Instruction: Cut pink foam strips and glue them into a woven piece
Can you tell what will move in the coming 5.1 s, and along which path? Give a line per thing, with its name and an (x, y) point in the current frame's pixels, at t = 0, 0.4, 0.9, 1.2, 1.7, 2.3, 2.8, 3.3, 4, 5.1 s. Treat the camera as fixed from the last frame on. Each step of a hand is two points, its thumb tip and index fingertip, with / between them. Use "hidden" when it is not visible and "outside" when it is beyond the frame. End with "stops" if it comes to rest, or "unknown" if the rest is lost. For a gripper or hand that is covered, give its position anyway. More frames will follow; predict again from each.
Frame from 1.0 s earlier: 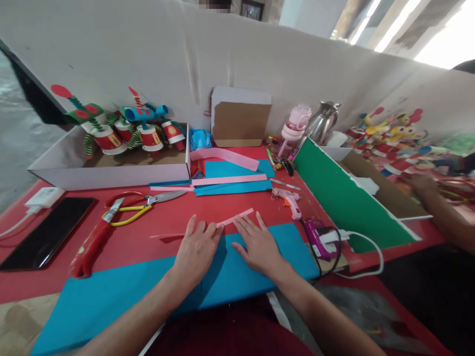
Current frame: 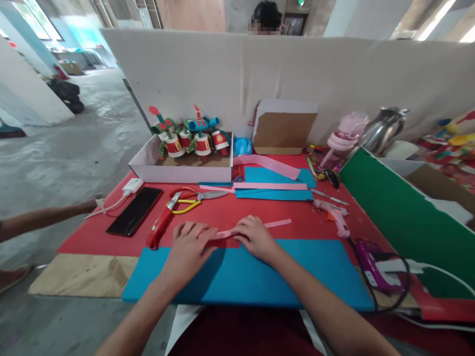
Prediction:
folded pink strip: (233, 231) (234, 238) (236, 236) (237, 235) (238, 233) (239, 233) (239, 234) (257, 214) stops
left hand: (210, 239)/(215, 231) (202, 244)/(212, 238) (207, 239)/(213, 237) (205, 234)/(208, 239) (204, 231)/(203, 239) (206, 233)/(203, 240) (206, 235)/(202, 241) (222, 213)/(222, 217) (227, 212)/(225, 217) (225, 211)/(222, 216)
right hand: (233, 235)/(229, 232) (226, 240)/(225, 243) (226, 238)/(221, 237) (226, 235)/(228, 238) (228, 231)/(233, 234) (229, 233)/(233, 235) (229, 234)/(234, 236) (245, 214)/(249, 216) (244, 214)/(247, 218) (224, 235)/(226, 214)

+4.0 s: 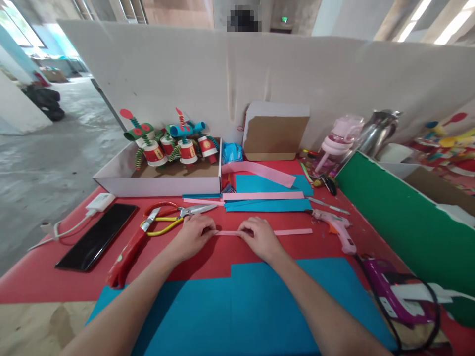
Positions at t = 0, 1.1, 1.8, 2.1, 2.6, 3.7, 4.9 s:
left hand: (215, 229)/(212, 235) (213, 228)/(210, 234) (214, 227)/(209, 233) (229, 245)/(234, 231) (231, 254)/(222, 230) (233, 258)/(222, 233) (249, 263)/(238, 231)
right hand: (235, 231)/(238, 236) (211, 260)/(214, 232) (223, 266)/(224, 233) (226, 264)/(225, 233) (225, 265)/(224, 233) (283, 247)/(277, 226) (243, 254)/(237, 232)

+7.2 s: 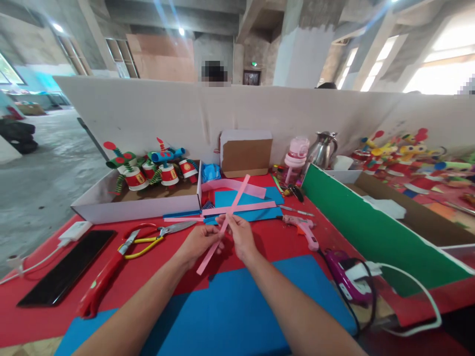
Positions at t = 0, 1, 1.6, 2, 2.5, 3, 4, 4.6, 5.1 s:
folded pink strip: (225, 224) (217, 224) (247, 204) (256, 206) (262, 211) (248, 220) (241, 214) (213, 230) (221, 260)
narrow blue strip: (245, 215) (245, 215) (245, 215) (245, 215) (240, 215) (226, 228) (236, 220) (210, 243) (211, 259)
left hand: (229, 234)/(222, 240) (221, 232)/(214, 238) (224, 237)/(223, 250) (216, 227)/(214, 235) (222, 218)/(222, 219) (224, 226)/(213, 227) (237, 241)/(226, 243) (210, 207)/(214, 217) (218, 211)/(225, 216)
right hand: (225, 211)/(220, 217) (221, 211)/(217, 221) (237, 202)/(233, 209) (254, 195)/(251, 201) (261, 199)/(256, 205) (249, 204)/(247, 209) (238, 202)/(233, 204) (207, 226)/(202, 240) (209, 224)/(207, 238)

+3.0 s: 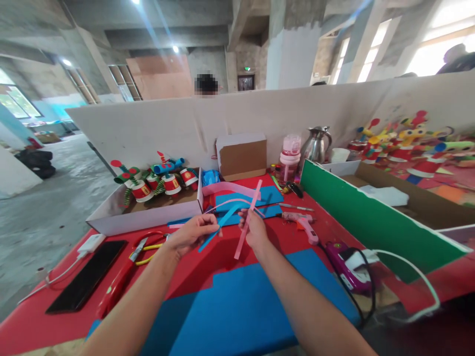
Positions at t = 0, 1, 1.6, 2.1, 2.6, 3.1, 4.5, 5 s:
folded pink strip: (248, 220) (240, 214) (213, 231) (223, 258) (223, 261) (232, 265) (232, 273) (233, 275)
narrow blue strip: (220, 226) (229, 218) (199, 241) (200, 255) (208, 258) (219, 261) (216, 265) (217, 267)
left hand: (222, 226)/(213, 229) (237, 240)/(227, 242) (208, 210)/(214, 219) (215, 213)/(224, 217) (212, 209)/(221, 215) (214, 212)/(209, 220) (214, 212)/(214, 222) (214, 213)/(212, 222)
right hand: (247, 204)/(246, 209) (235, 203)/(231, 205) (206, 227)/(204, 241) (209, 225)/(209, 239) (207, 227)/(209, 241) (214, 218)/(215, 228) (210, 222)/(212, 234) (211, 221)/(214, 234)

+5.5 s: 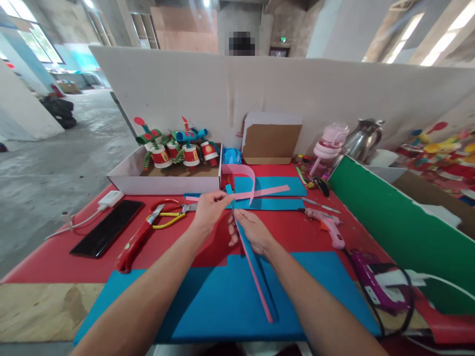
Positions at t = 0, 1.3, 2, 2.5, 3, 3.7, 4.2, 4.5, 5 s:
folded pink strip: (249, 254) (245, 231) (253, 224) (253, 223) (255, 223) (258, 231) (239, 202) (222, 194) (224, 196)
narrow blue strip: (249, 251) (245, 226) (255, 242) (252, 232) (254, 231) (260, 228) (241, 205) (221, 193) (222, 196)
right hand: (232, 207)/(230, 221) (233, 208)/(231, 217) (245, 204)/(245, 203) (252, 204)/(250, 196) (256, 201)/(253, 193) (256, 199)/(251, 193) (258, 190)/(251, 189) (241, 205)/(239, 197) (243, 206)/(242, 207)

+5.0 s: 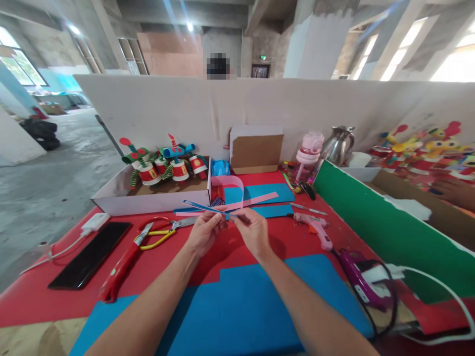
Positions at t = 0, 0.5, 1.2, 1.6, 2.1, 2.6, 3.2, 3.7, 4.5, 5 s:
folded pink strip: (212, 209) (207, 210) (201, 208) (201, 209) (213, 213) (222, 213) (222, 215) (224, 213) (234, 214) (240, 214)
narrow blue strip: (209, 209) (206, 210) (199, 210) (199, 211) (213, 213) (220, 214) (220, 216) hidden hidden (238, 219)
red and yellow scissors: (174, 225) (174, 225) (174, 225) (174, 225) (174, 225) (174, 225) (174, 225) (174, 225) (173, 224) (171, 216)
left hand: (222, 212)/(225, 209) (219, 207)/(215, 210) (217, 205)/(215, 209) (218, 207)/(216, 211) (230, 212)/(224, 219) (228, 213)/(225, 216) (219, 210)/(217, 211) (231, 217)/(229, 220) (156, 232)/(164, 226) (162, 213)/(163, 209)
right hand: (230, 216)/(229, 217) (224, 222)/(226, 213) (241, 203)/(227, 207) (238, 206)/(226, 204) (232, 225)/(221, 207) (235, 221)/(223, 219) (233, 225)/(226, 229) (230, 221)/(221, 201) (231, 213)/(231, 217) (244, 204)/(243, 210)

